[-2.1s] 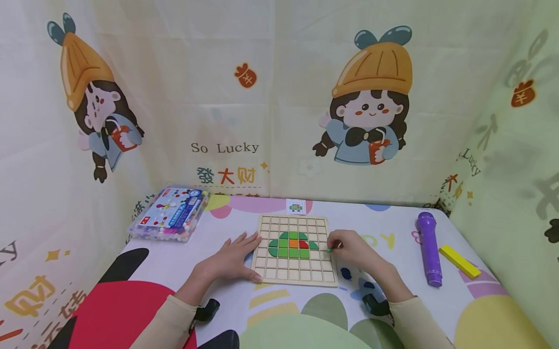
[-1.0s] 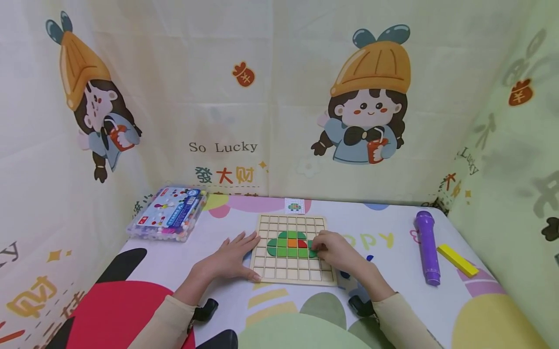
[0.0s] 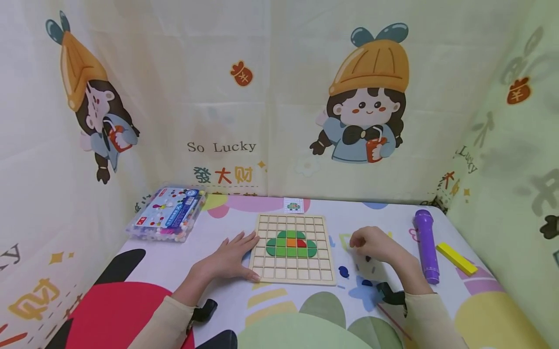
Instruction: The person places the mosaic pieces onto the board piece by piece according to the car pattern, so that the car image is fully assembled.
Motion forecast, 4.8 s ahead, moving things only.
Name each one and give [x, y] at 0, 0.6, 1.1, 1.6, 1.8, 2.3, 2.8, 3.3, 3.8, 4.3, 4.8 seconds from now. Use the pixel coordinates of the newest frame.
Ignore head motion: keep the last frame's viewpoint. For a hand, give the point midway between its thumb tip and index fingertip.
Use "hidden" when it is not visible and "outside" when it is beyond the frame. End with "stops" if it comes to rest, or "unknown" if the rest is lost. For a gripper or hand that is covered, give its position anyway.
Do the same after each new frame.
blue semicircle mosaic piece: [368, 258] [373, 267] [373, 267] [369, 265] [362, 264] [339, 255] [306, 259] [303, 265] stops
right hand: [357, 251] [369, 260] [377, 269] [375, 269] [369, 267] [343, 260] [307, 266] [311, 263] [307, 267] [344, 269] [347, 267]

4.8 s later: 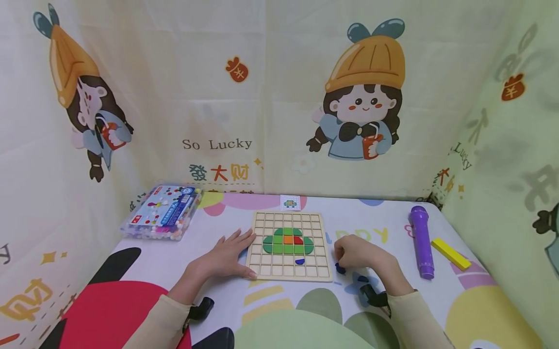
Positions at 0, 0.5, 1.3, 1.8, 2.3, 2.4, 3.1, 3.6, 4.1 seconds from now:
blue semicircle mosaic piece: [338, 266] [338, 265] [332, 260] [305, 252] [299, 257] stops
blue semicircle mosaic piece: [341, 270] [341, 270] [341, 270] [341, 270] [341, 270] [341, 270] [341, 270] [338, 269] [330, 265]
right hand: [343, 264] [343, 264] [336, 262] [306, 257] [299, 258] [299, 259] [331, 264] [344, 273] [336, 268]

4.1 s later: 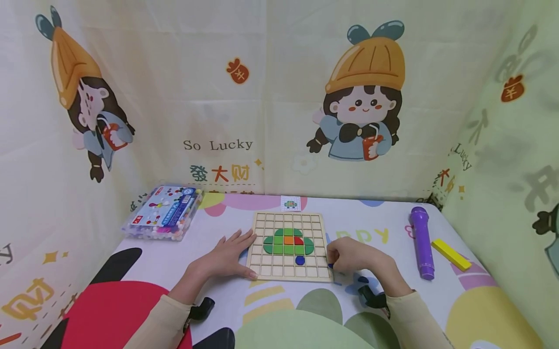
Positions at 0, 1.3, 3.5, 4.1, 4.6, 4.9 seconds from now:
blue semicircle mosaic piece: [330, 266] [277, 259] stops
blue semicircle mosaic piece: [362, 280] [362, 280] [359, 279] [330, 266] [301, 257] [285, 256]
right hand: [336, 268] [278, 263] [361, 283] [331, 272] [301, 263] [288, 260]

